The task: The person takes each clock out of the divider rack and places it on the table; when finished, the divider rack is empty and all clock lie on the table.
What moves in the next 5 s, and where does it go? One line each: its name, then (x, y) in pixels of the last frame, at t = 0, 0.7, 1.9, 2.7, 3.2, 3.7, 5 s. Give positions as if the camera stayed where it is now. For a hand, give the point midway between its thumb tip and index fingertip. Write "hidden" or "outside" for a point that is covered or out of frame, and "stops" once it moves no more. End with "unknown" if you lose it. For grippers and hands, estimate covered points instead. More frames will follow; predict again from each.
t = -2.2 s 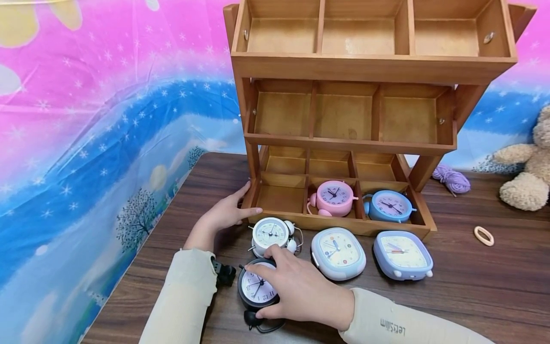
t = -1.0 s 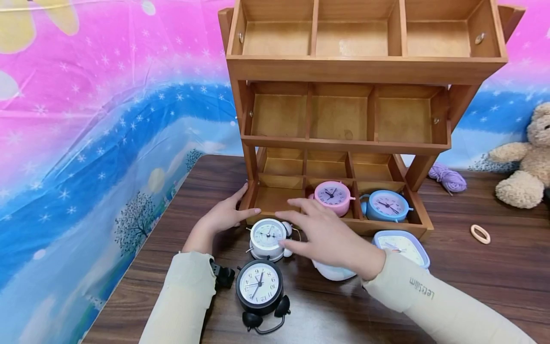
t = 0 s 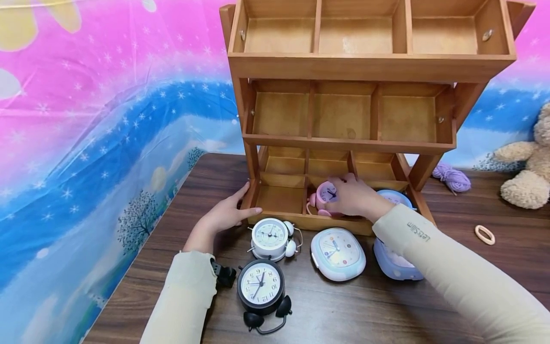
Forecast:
pink twin-bell alarm clock: (327, 198) (326, 198) (330, 196) (331, 226) (331, 262) (333, 287) (336, 307)
right hand: (318, 192) (312, 194) (316, 186) (316, 217) (314, 253) (316, 279) (316, 294)

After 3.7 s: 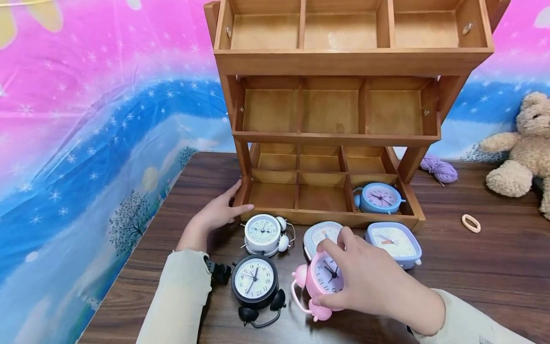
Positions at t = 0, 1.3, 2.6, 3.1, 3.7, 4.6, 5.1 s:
pink twin-bell alarm clock: (325, 280) (329, 299) (334, 299) stops
right hand: (308, 272) (308, 287) (328, 223) (354, 190) (364, 193) (365, 191) (368, 184)

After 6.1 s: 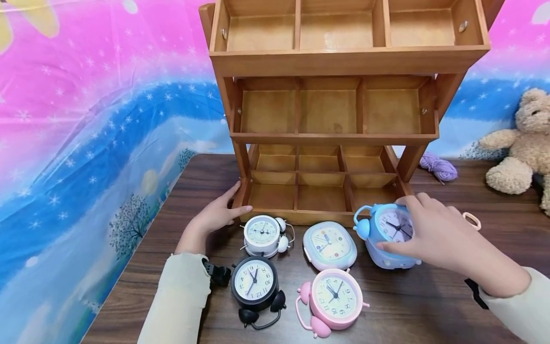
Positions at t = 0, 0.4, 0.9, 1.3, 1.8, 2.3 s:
blue twin-bell alarm clock: (391, 229) (399, 261) (404, 285) (409, 298) stops
right hand: (376, 221) (384, 253) (389, 280) (390, 292) stops

